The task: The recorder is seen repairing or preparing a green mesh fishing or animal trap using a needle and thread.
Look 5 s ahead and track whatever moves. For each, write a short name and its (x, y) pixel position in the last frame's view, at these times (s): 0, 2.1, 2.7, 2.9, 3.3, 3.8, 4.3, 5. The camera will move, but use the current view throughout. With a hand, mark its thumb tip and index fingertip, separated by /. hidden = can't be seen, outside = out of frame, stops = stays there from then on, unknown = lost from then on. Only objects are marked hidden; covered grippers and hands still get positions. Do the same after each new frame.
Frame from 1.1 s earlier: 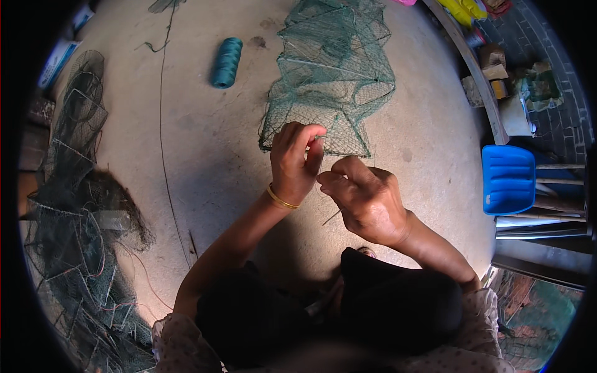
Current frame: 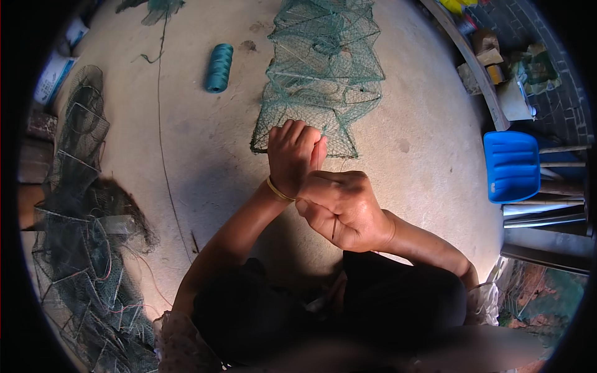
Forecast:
metal needle with thread: (334, 227) (326, 129) (327, 133) (327, 137) (327, 144) (330, 141) (328, 140) (331, 144)
left hand: (326, 140)/(317, 144) (320, 148)/(318, 145) (320, 145)/(314, 137) (317, 143)/(313, 136) (315, 142)/(313, 139) (314, 142)/(314, 139) (312, 146)/(312, 145) (318, 146)/(315, 145)
right hand: (305, 206)/(307, 205) (344, 134)/(339, 129) (338, 136)/(336, 132) (338, 138)/(336, 134) (339, 145)/(335, 140) (340, 146)/(337, 142) (344, 145)/(340, 140) (338, 147)/(344, 137)

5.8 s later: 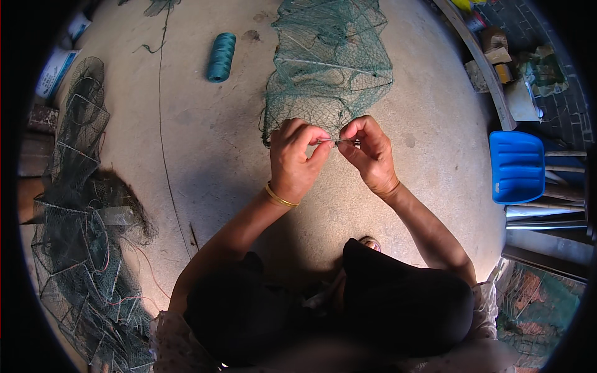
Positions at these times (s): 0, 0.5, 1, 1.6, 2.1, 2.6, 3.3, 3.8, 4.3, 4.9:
metal needle with thread: (340, 141) (333, 139) (341, 141) (341, 136) (338, 136) (336, 141) (336, 144) (496, 230) (439, 143) (355, 151)
left hand: (328, 143)/(323, 140) (324, 143)/(320, 140) (322, 139)/(317, 140) (321, 141)/(315, 140) (320, 141)/(316, 141) (322, 142)/(320, 140) (329, 142)/(327, 139) (314, 140)/(313, 138) stops
right hand: (339, 146)/(347, 137) (339, 144)/(342, 135) (353, 141)/(352, 137) (352, 139)/(351, 135) (347, 141)/(347, 137) (337, 144)/(341, 138) (349, 140)/(347, 137) (496, 233)/(494, 231) (449, 152)/(448, 147) (373, 148)/(357, 135)

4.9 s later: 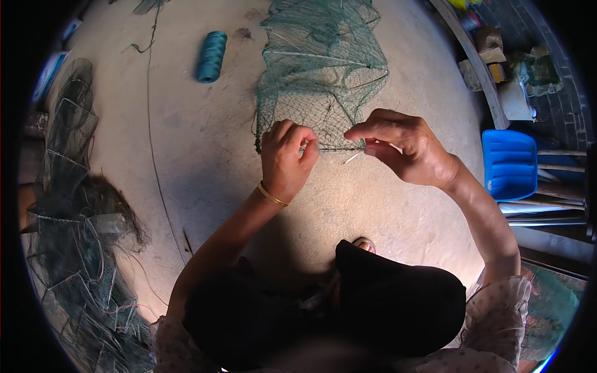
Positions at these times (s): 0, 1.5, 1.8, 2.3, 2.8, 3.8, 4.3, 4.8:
green mesh fishing trap: (318, 74) (327, 82) (321, 81) (323, 85) (305, 87) (320, 82) stops
left hand: (312, 143)/(311, 140) (312, 147)/(311, 146) (305, 144)/(304, 142) (297, 143)/(296, 141) (292, 140)/(291, 141) (305, 144)/(304, 143) (310, 148)/(310, 145) (329, 139)/(314, 145)
right hand: (371, 154)/(355, 141) (374, 157)/(370, 149) (372, 174)/(381, 183) (460, 219)/(462, 225) (453, 327)/(455, 334) (319, 156)/(319, 156) (325, 185)/(326, 190) (321, 197)/(325, 200)

